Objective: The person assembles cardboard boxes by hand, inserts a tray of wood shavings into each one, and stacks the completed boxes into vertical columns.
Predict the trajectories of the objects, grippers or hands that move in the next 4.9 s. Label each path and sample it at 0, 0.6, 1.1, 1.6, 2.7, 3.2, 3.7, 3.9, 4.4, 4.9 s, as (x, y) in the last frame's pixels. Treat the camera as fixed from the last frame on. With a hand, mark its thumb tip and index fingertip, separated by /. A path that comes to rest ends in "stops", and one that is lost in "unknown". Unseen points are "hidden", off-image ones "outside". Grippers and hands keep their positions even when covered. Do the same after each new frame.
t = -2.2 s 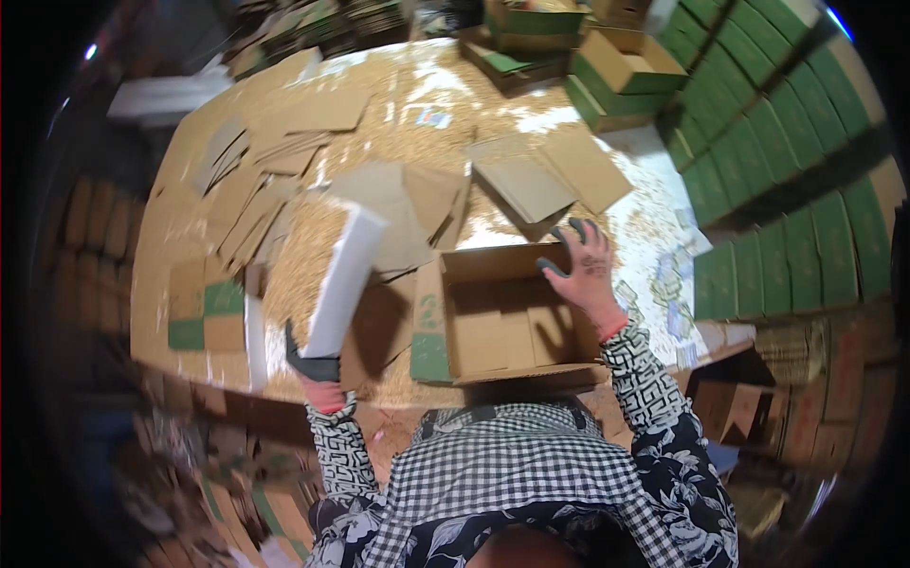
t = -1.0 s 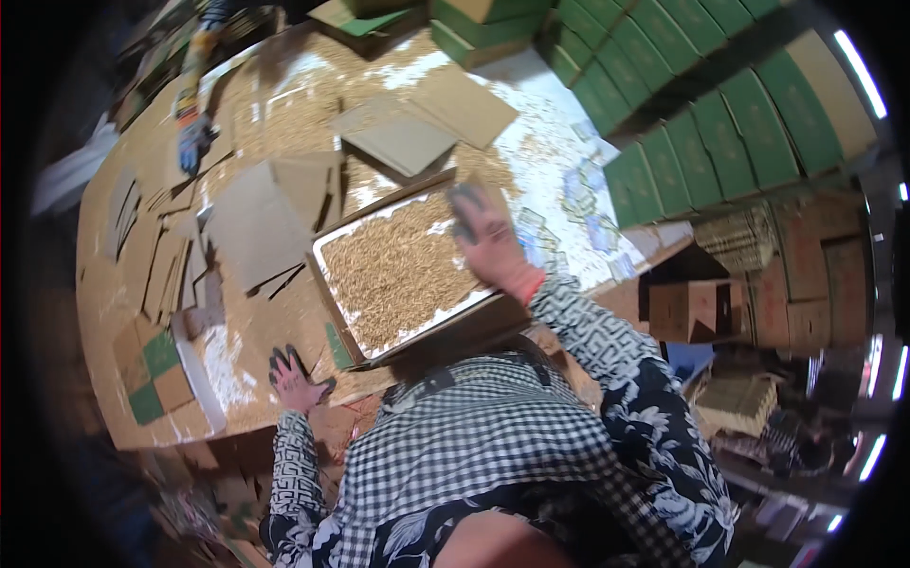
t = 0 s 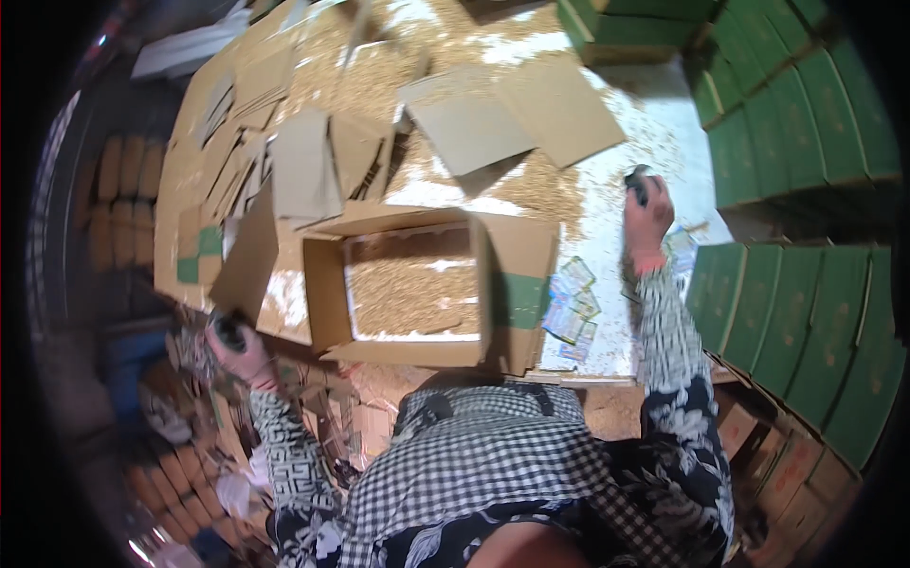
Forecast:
green and brown cardboard box: (398, 288) (398, 288) (430, 271) hidden hidden hidden (890, 258) hidden hidden hidden
brown cardboard sheet: (249, 258) (401, 267) (440, 272) hidden hidden hidden hidden hidden hidden hidden
column of green boxes: (789, 327) (789, 327) (789, 327) (789, 327) (870, 324) (843, 254) (822, 267) (815, 274) stops
pile of small printed cards: (590, 298) (590, 298) (590, 298) (590, 298) (590, 298) (590, 298) (590, 298) (671, 313) (620, 287) (479, 257)
left hand: (238, 322)/(221, 313) (431, 337)/(441, 313) (390, 285)/(377, 262) unknown
right hand: (633, 187)/(636, 177) (439, 310)/(425, 286) (476, 279)/(518, 234) unknown

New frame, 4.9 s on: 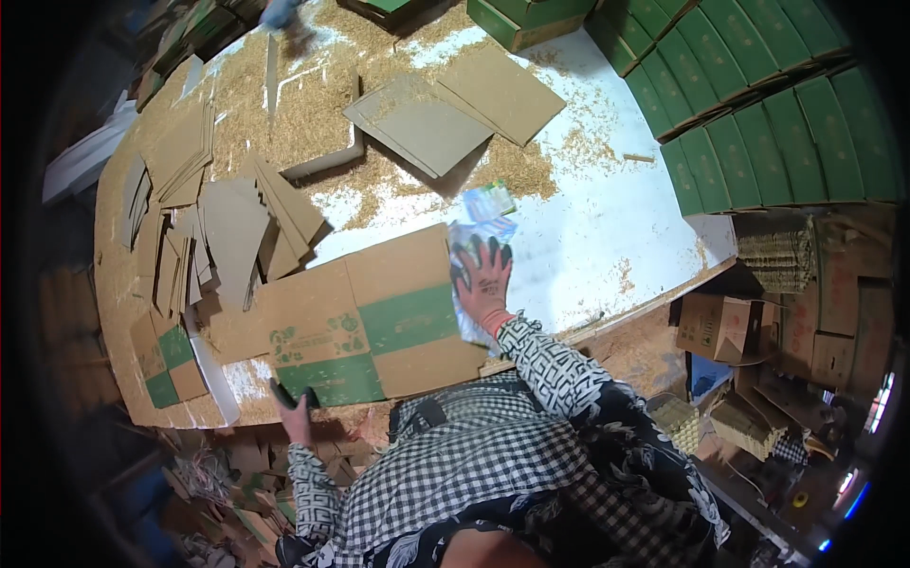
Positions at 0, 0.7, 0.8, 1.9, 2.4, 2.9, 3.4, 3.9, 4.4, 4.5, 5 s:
pile of small printed cards: (483, 248) (508, 270) stops
green and brown cardboard box: (363, 319) (363, 319) (363, 319) (310, 325) (319, 382) (377, 365) (356, 361) (392, 338) (362, 343) (357, 351) (371, 391)
white foam tray of shavings: hidden hidden hidden (204, 406) (204, 406) (204, 406) (204, 406) (204, 406) (216, 394) (221, 395) (285, 296)
bunch of gray cardboard sheets: (417, 125) (399, 136) (399, 136) (359, 166) stops
brown cardboard sheet: (502, 94) (465, 93) (462, 91) (347, 109) stops
left hand: (303, 390)/(281, 378) (308, 389)/(285, 389) (308, 385)/(284, 385) (197, 353)/(205, 326) (225, 381)/(221, 347) (364, 388)/(305, 359) (309, 432)/(284, 380) (228, 410)/(236, 432) (256, 412)/(241, 405) (243, 433)/(239, 413) (256, 356)/(257, 324)
right hand: (458, 278)/(466, 252) (471, 209)/(475, 177) (495, 178)/(506, 152) (467, 208)/(455, 195) (480, 214)/(488, 182) (428, 286)/(412, 234) (456, 228)/(433, 224) (440, 244)/(434, 192) (406, 259)/(381, 218) (399, 260)/(372, 226) (415, 246)/(398, 218)

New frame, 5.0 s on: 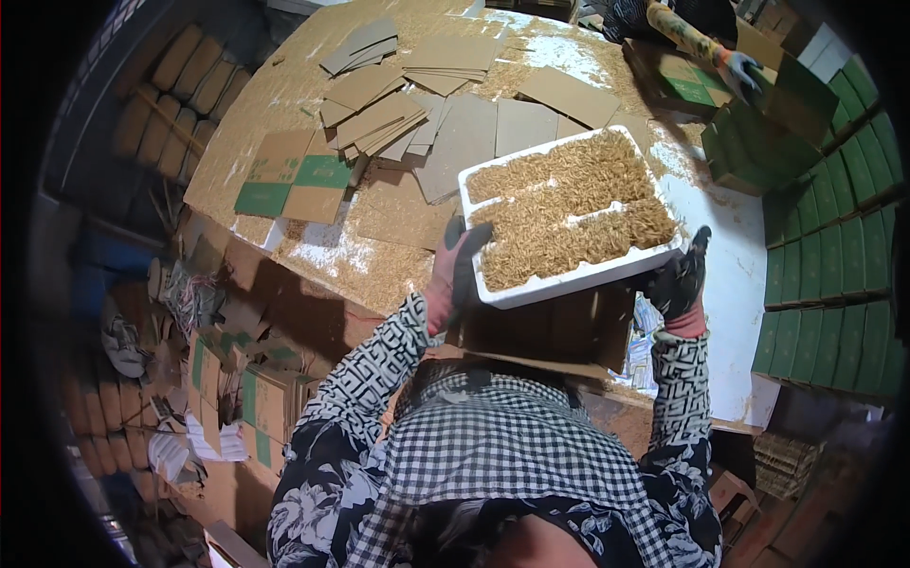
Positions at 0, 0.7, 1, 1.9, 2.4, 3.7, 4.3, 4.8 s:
green and brown cardboard box: (547, 327) (547, 303) (534, 281) (544, 290) (544, 290) (732, 247) stops
white foam tray of shavings: (569, 213) (542, 280) (541, 279) (578, 289) hidden hidden hidden hidden
brown cardboard sheet: (398, 210) (398, 210) (398, 210) (385, 228) (522, 281) (736, 247) (746, 241) (746, 241)
green and brown cardboard box: (294, 177) (294, 177) (294, 177) (294, 177) (294, 177) (294, 177) (297, 179) (406, 244)
left hand: (484, 231)/(488, 213) (453, 231)/(449, 217) (428, 255)/(422, 211) (407, 265)/(380, 243) (576, 337)/(583, 319) (469, 250)/(445, 233) (316, 231)/(295, 222) (440, 346)/(451, 336)
right hand: (655, 255)/(644, 234) (614, 343)/(636, 312) (598, 332)/(620, 308) (634, 312)/(642, 298) (570, 299)/(560, 278) (781, 288)/(778, 278) (566, 289)/(561, 279) (512, 233)/(517, 222)

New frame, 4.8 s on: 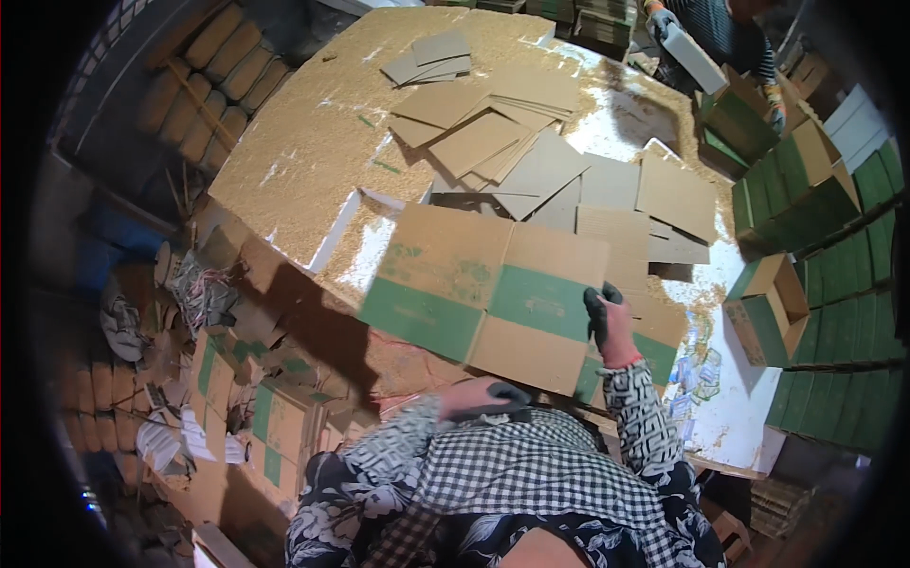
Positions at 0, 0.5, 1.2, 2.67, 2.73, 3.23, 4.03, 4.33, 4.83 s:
green and brown cardboard box: (486, 295) (658, 376) (647, 392) (628, 349) (619, 351) (619, 345) (581, 354) (594, 349) (588, 340)
white foam tray of shavings: (395, 170) (395, 170) (395, 170) (395, 170) (384, 188) (410, 229) (685, 351) (611, 343) (587, 345)
left hand: (512, 403)/(518, 390) (540, 324)/(555, 318) (586, 414)/(590, 353) (437, 221)/(419, 227) (386, 216)/(374, 221) (385, 273)/(384, 261) (575, 305)/(567, 275) (525, 289)/(523, 275) (468, 212)/(475, 191)
right hand: (595, 299)/(597, 286) (751, 376)/(748, 354) (663, 358)/(694, 322) (666, 346)/(701, 307) (660, 341)/(695, 299) (660, 337)/(694, 306) (735, 368)/(743, 328) (662, 360)/(683, 337) (710, 402)/(721, 394)

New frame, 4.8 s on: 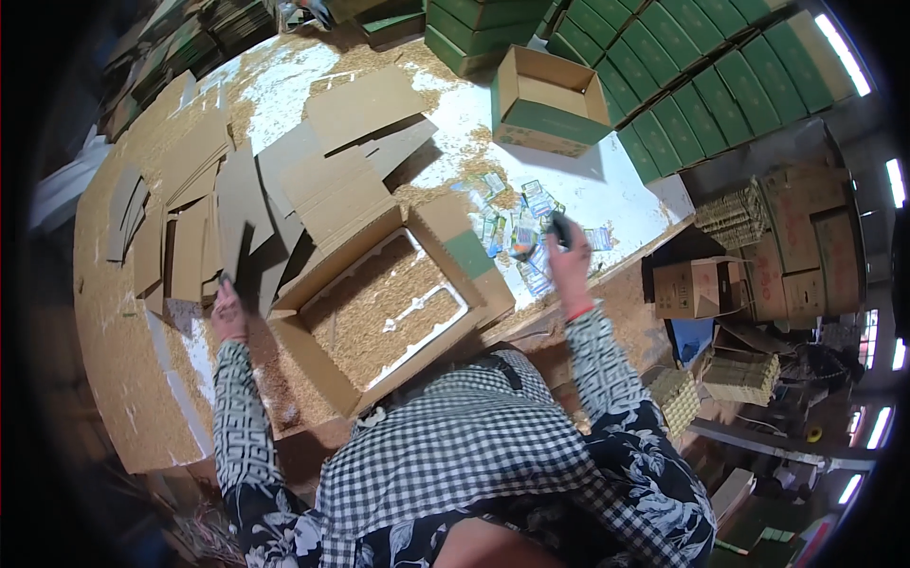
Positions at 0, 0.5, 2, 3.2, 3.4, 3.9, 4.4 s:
pile of small printed cards: (526, 230) (526, 230) (523, 233) (528, 204) (528, 197) stops
green and brown cardboard box: (377, 312) (377, 312) (376, 301) (380, 307) (387, 305) (401, 301) (573, 151)
gray-brown cardboard sheet: (242, 213) (222, 285) (383, 303) (399, 301) (406, 293) (402, 304) (576, 173)
left hand: (234, 299)/(222, 280) (243, 371)/(225, 366) (309, 362)/(280, 330) (351, 380)/(315, 359) (325, 350)/(314, 335) (358, 325)/(323, 317) (451, 192)/(439, 171)
right hand: (550, 234)/(555, 217) (581, 243)/(592, 241) (550, 276)/(577, 254) (524, 194)/(540, 170) (565, 208)/(580, 191) (447, 282)/(448, 230) (629, 180)/(618, 171)

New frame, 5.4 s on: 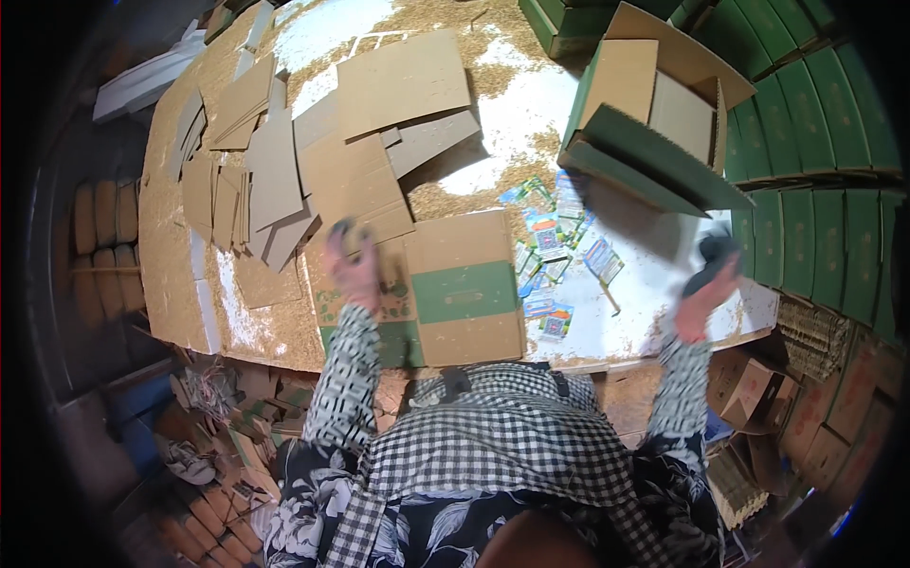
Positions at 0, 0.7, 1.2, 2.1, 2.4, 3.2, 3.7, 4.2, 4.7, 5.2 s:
green and brown cardboard box: (419, 291) (346, 324) (350, 370) (371, 336) (351, 346) (334, 339) (324, 451) (324, 451) (382, 326) (384, 328)
white foam tray of shavings: (178, 312) (178, 312) (178, 312) (178, 312) (178, 312) (206, 326) (343, 296) (393, 344) (393, 324) (393, 324)
bunch of gray cardboard sheets: (434, 138) (434, 138) (434, 138) (434, 138) (434, 138) (434, 138) (434, 138) (434, 138) (384, 128) (299, 149)
left hand: (373, 237)/(350, 225) (240, 294)/(248, 275) (319, 421)/(313, 368) (316, 346)/(297, 297) (323, 314)/(318, 292) (232, 357)/(218, 356) (281, 338)/(288, 317) (316, 330)/(310, 305) (400, 198)/(397, 134) (282, 196)/(280, 175)
right hand: (710, 240)/(703, 223) (518, 240)/(520, 232) (447, 288)/(476, 236) (490, 287)/(476, 262) (442, 287)/(451, 234) (442, 289)/(437, 243) (438, 278)/(429, 247) (432, 373)/(455, 311) (438, 361)/(446, 328) (608, 247)/(629, 225)

